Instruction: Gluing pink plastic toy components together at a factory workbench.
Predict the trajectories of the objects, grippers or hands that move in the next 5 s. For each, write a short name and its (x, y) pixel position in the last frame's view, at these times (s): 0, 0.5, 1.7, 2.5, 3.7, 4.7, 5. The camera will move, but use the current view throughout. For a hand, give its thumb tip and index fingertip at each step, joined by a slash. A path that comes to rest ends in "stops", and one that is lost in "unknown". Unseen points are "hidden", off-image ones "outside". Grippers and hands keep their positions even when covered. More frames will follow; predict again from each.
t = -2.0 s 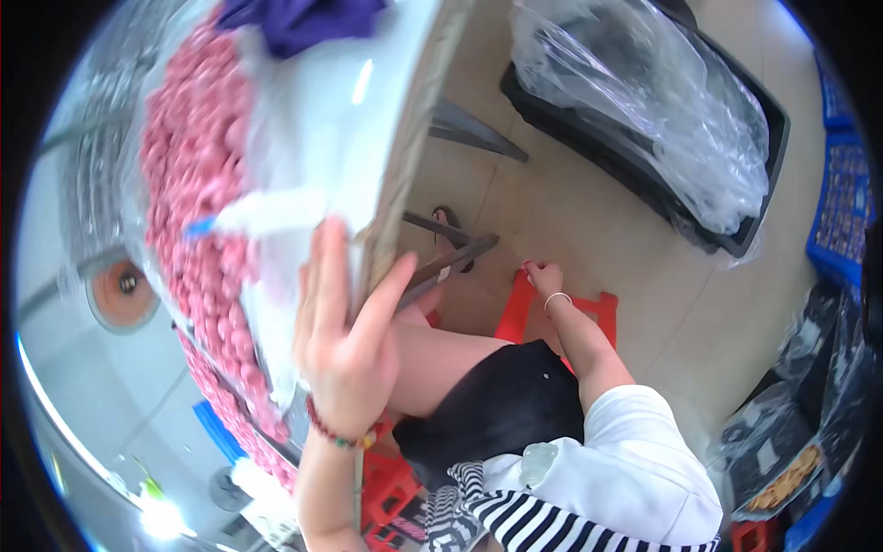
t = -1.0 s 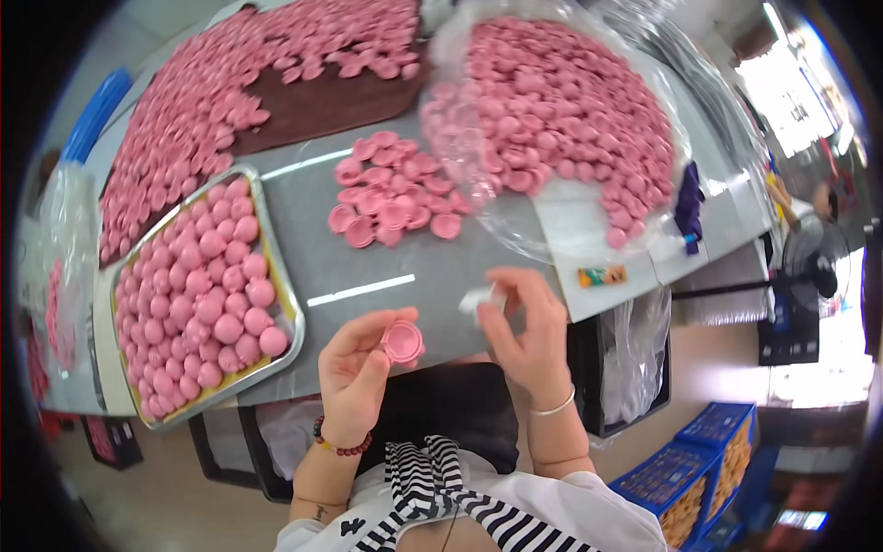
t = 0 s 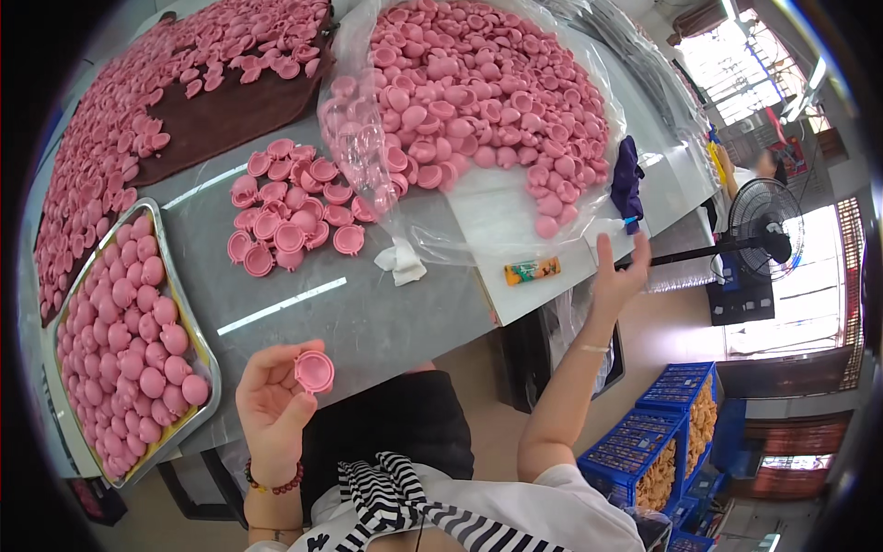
glue bottle with blue nozzle: (607, 230) (425, 423) (434, 447) (609, 266) (611, 255) stops
pink toy half shell: (315, 371) (351, 429) (350, 429) (331, 435) (295, 434) (354, 448) (342, 449)
pink toy half shell with face: hidden hidden hidden hidden (390, 331) (352, 445) (340, 447)
left hand: (311, 396)/(293, 347) (347, 453)/(335, 408) (352, 453)/(337, 414) (320, 448)/(319, 405) (301, 464)/(281, 412) (347, 471)/(325, 406) (351, 466)/(342, 421)
right hand: (611, 239)/(631, 238) (443, 453)/(430, 396) (447, 494)/(404, 420) (594, 277)/(613, 264) (401, 328)/(387, 304) (348, 446)/(336, 433) (340, 452)/(330, 441)

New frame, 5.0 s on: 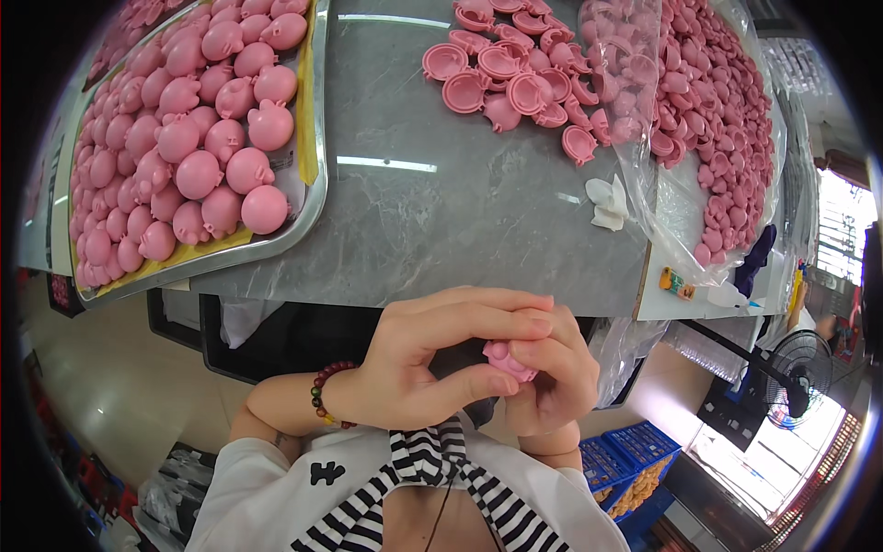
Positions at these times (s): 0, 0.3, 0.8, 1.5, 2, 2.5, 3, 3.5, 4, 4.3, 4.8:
crumpled white tissue: (607, 203) (607, 203) (607, 203) (607, 203) (511, 370) (604, 309) (642, 235) (648, 230) (636, 246) (598, 260) (459, 292)
pink toy half shell: (509, 363) (516, 380) (524, 385) (488, 379) (495, 361) (499, 367) hidden hidden hidden hidden hidden
pink toy half shell with face: (508, 359) (515, 374) (523, 378) (488, 372) (495, 355) (499, 361) hidden hidden hidden hidden hidden
white liner sheet: hidden hidden hidden hidden hidden hidden hidden hidden hidden (169, 440) (208, 326)
left hand: (511, 392)/(534, 324) (508, 423)/(529, 330) (512, 432)/(534, 344) (476, 437)/(511, 351) (488, 418)/(523, 322) (493, 436)/(511, 313) (233, 187)/(226, 128) (151, 142)/(132, 51) unknown
right hand: (489, 362)/(505, 346) (514, 400)/(503, 352) (574, 431)/(551, 306) (656, 266)/(653, 234) (542, 393)/(574, 355) (596, 316)/(626, 299) (639, 256)/(665, 227) (647, 259)/(659, 238) (635, 277)/(638, 264) (597, 287)/(594, 276) (420, 344)/(449, 317)

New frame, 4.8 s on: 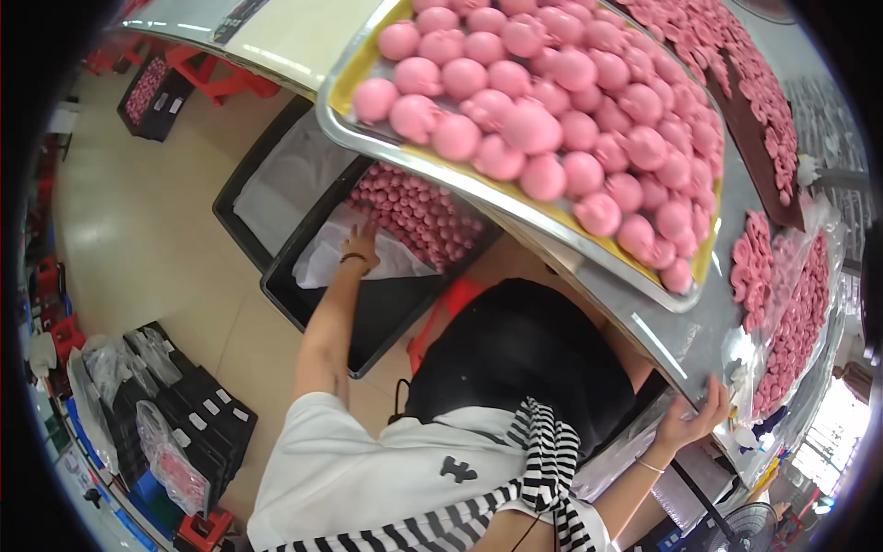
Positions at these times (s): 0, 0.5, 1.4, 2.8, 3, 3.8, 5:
metal tray with yellow-taped liner: (552, 131) (552, 131) (552, 131) (552, 131) (552, 131) (552, 131) (578, 88)
batch of round pink toys: (552, 121) (552, 121) (552, 121) (552, 121) (552, 121) (552, 121) (627, 99)
white liner sheet: (352, 255) (342, 254) (336, 251) hidden (391, 285) stops
left hand: (367, 256)/(371, 222) (375, 277)/(378, 258) (429, 230)/(432, 214) (366, 303)/(368, 276) (354, 300)/(350, 277) (418, 268)/(426, 243) outside
right hand: (695, 389)/(718, 380) (664, 362)/(704, 355) (667, 350)/(708, 341) (680, 341)/(714, 328) (682, 343)/(714, 332) (697, 351)/(726, 330) (796, 218)/(763, 222)

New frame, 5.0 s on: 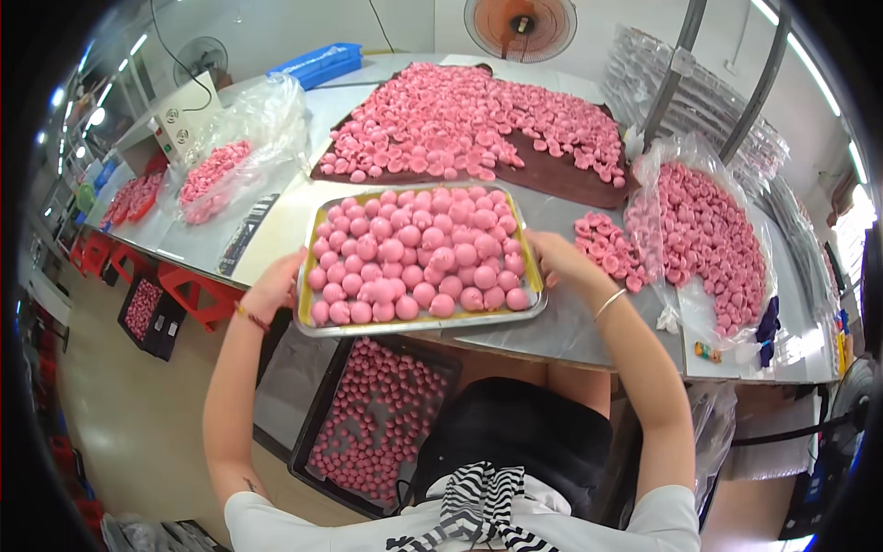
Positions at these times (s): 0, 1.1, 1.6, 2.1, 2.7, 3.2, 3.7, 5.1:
metal tray with yellow-taped liner: (418, 258) (340, 469) (370, 423) (362, 413) (348, 411) (255, 456) (340, 264) (423, 280)
batch of round pink toys: (415, 257) (340, 467) (377, 401) (390, 374) (406, 423) stops
left hand: (300, 245)/(316, 261) (305, 510)/(317, 492) (336, 448)/(347, 442) (345, 415)/(347, 412) (332, 403)/(335, 406) (208, 515)/(219, 493) (288, 355)/(303, 326) (546, 365)/(540, 363)
right hand: (526, 230)/(523, 250) (388, 396)/(384, 401) (481, 378)/(472, 389) (488, 369)/(475, 381) (526, 403)/(520, 404) (573, 409)/(565, 406) (635, 392)/(627, 386) (719, 417)/(711, 411)

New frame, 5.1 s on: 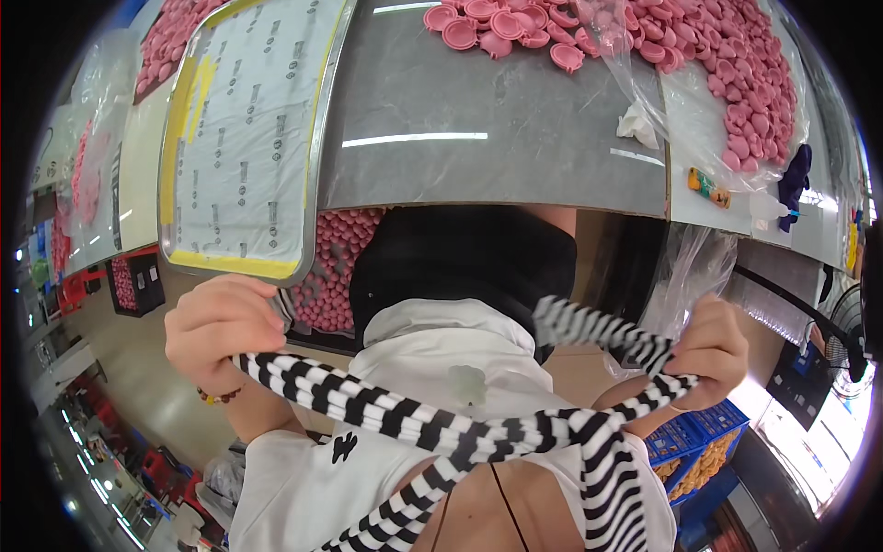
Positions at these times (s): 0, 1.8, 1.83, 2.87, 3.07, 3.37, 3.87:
left hand: (252, 349)/(253, 336) (399, 360)/(392, 352) (404, 357)/(395, 353) outside outside outside (347, 293)/(336, 279)
right hand: (674, 390)/(667, 367) (598, 425)/(599, 419) (528, 392)/(529, 379) outside outside outside (558, 313)/(553, 312)

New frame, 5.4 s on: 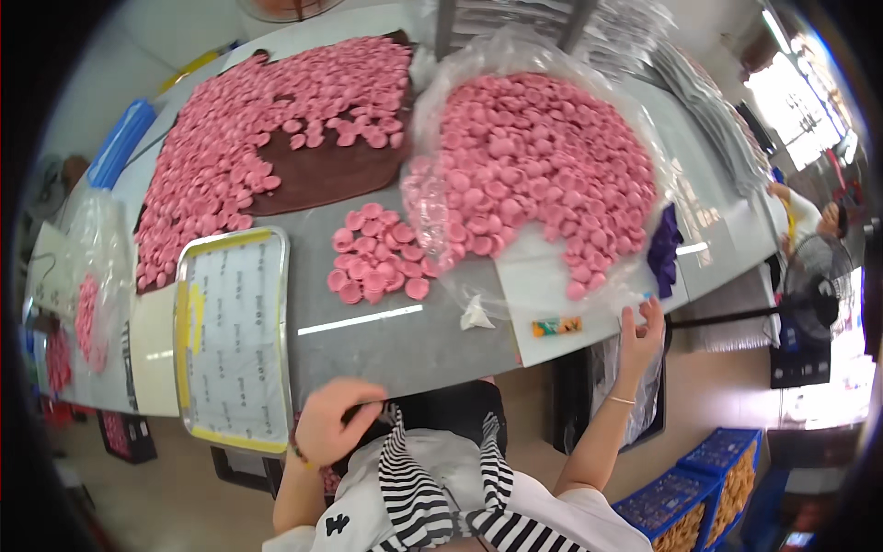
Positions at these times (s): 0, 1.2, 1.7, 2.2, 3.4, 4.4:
glue bottle with blue nozzle: (628, 302) (588, 333) (569, 356) (495, 362) (536, 377) (496, 425)
metal tray with yellow-taped liner: (232, 338) (233, 372) (243, 318) stops
pink toy half shell: hidden hidden (334, 297) (346, 296) (359, 359) (372, 349)
left hand: (375, 409)/(376, 392) (248, 443)/(232, 449) (287, 337)/(272, 322) (360, 307)/(340, 307) (361, 382)/(361, 358) (375, 387)/(370, 341)
right hand: (631, 312)/(649, 300) (542, 329)/(547, 310) (521, 344)/(532, 324) (455, 353)/(456, 327) (454, 365)/(458, 322) (410, 408)/(410, 349)

